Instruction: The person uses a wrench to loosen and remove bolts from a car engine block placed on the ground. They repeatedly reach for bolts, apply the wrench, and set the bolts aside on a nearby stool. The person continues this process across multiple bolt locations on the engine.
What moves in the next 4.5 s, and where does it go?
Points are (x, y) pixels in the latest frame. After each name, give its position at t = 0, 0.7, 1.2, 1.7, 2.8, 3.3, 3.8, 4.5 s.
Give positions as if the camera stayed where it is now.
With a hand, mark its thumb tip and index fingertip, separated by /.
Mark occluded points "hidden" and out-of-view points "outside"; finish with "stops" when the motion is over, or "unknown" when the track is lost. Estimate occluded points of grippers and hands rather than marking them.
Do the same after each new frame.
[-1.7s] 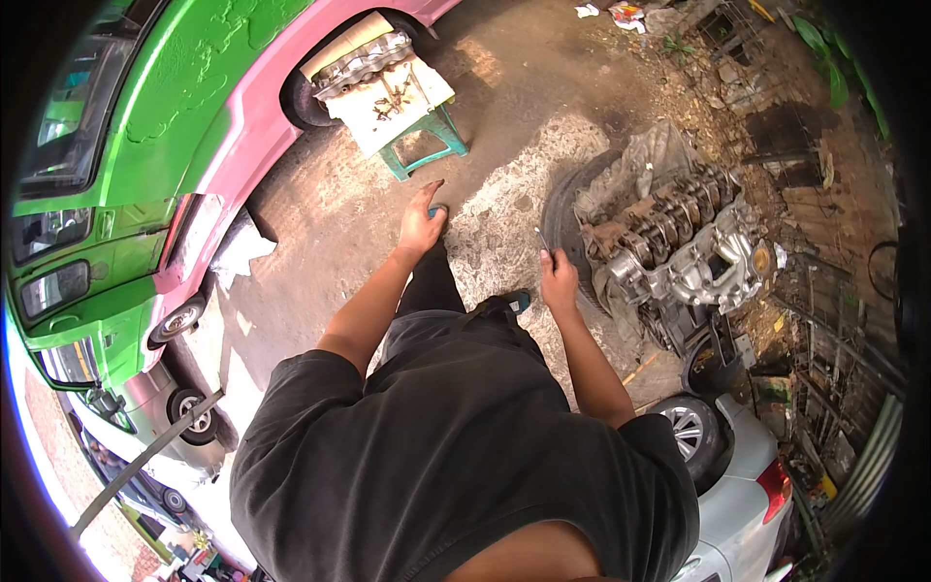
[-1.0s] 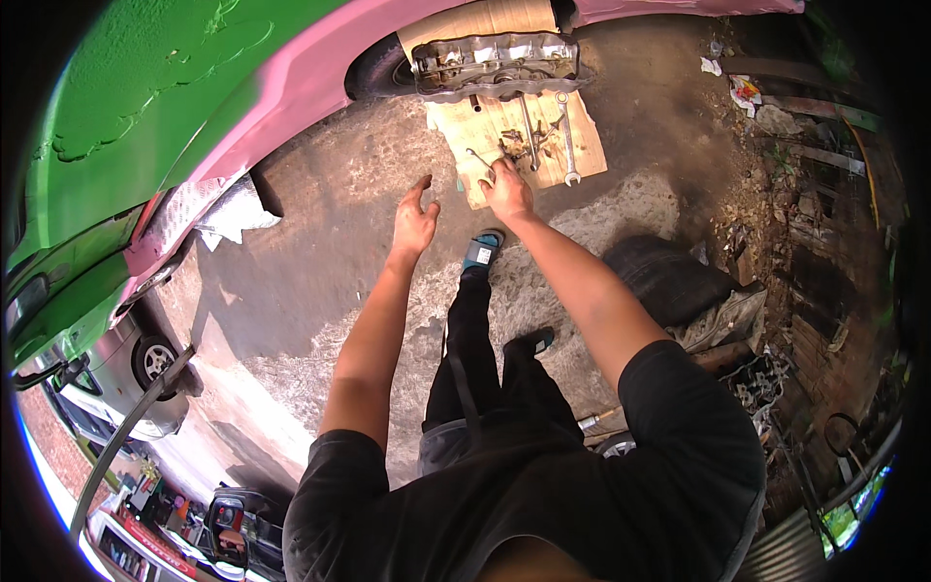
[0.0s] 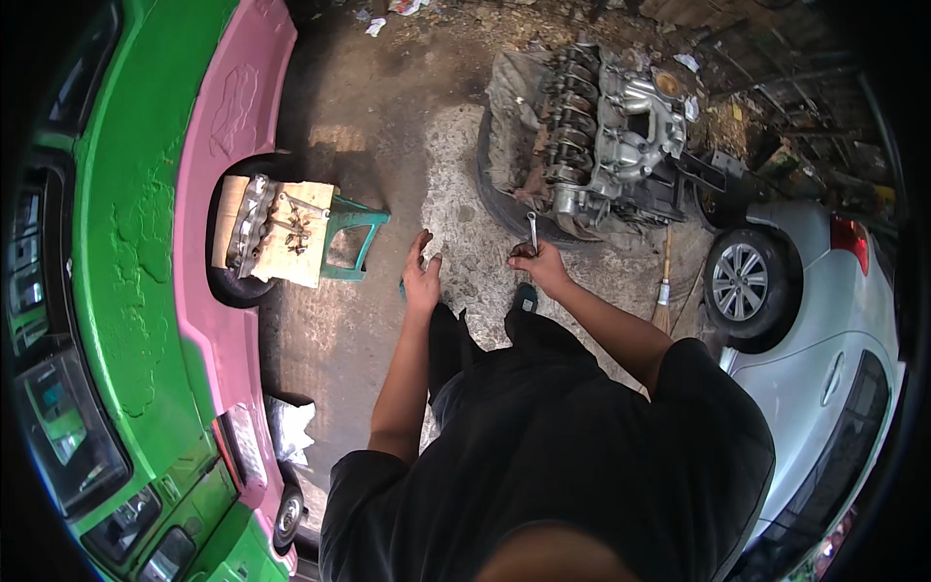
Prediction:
small silver wrench: (534, 233) (624, 240) (604, 225) (604, 225) (608, 220) (607, 215) (608, 215) (587, 222)
left hand: (438, 258)/(426, 233) (572, 225)/(579, 181) (556, 219)/(570, 165) (555, 209)/(563, 158) unknown
right hand: (511, 262)/(520, 255) (604, 229)/(608, 229) (590, 207)/(593, 211) (591, 205)/(594, 210) (590, 205)/(595, 208) (591, 202)/(593, 204) (587, 208)/(593, 207) (585, 225)/(587, 229)

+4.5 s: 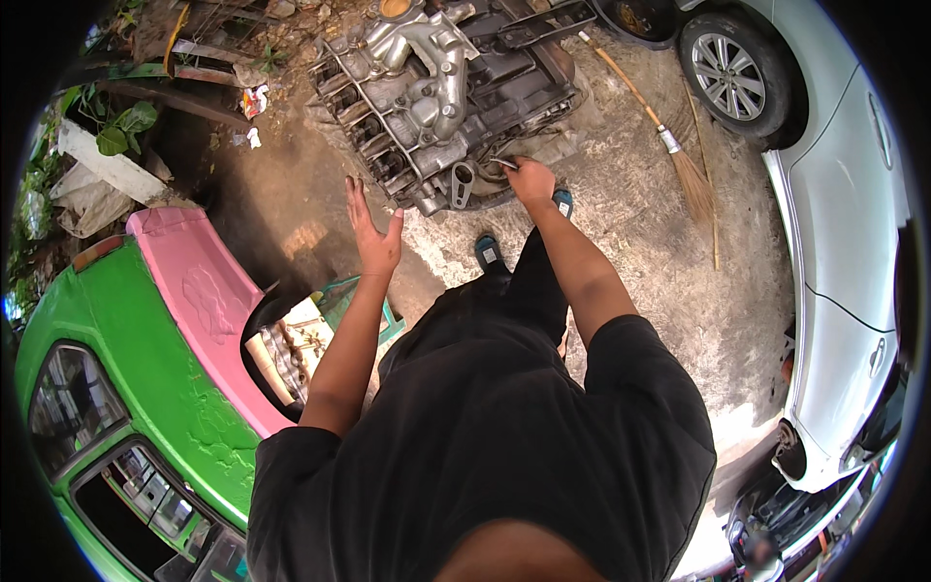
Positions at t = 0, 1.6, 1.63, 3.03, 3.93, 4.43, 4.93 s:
small silver wrench: (506, 163) (516, 156) (516, 154) (511, 156) (487, 166) (487, 165) (495, 177)
left hand: (403, 211)/(363, 181) (463, 229)/(437, 177) (464, 230)/(437, 178) (445, 216)/(414, 171) (429, 233)/(398, 195) (427, 236)/(389, 201) (426, 240)/(390, 203)
right hand: (505, 168)/(514, 167) (494, 156)/(497, 154) (493, 157)/(497, 156) (491, 154)/(492, 152) (487, 168)/(496, 164) (494, 169)/(494, 170) (498, 182)/(507, 174)

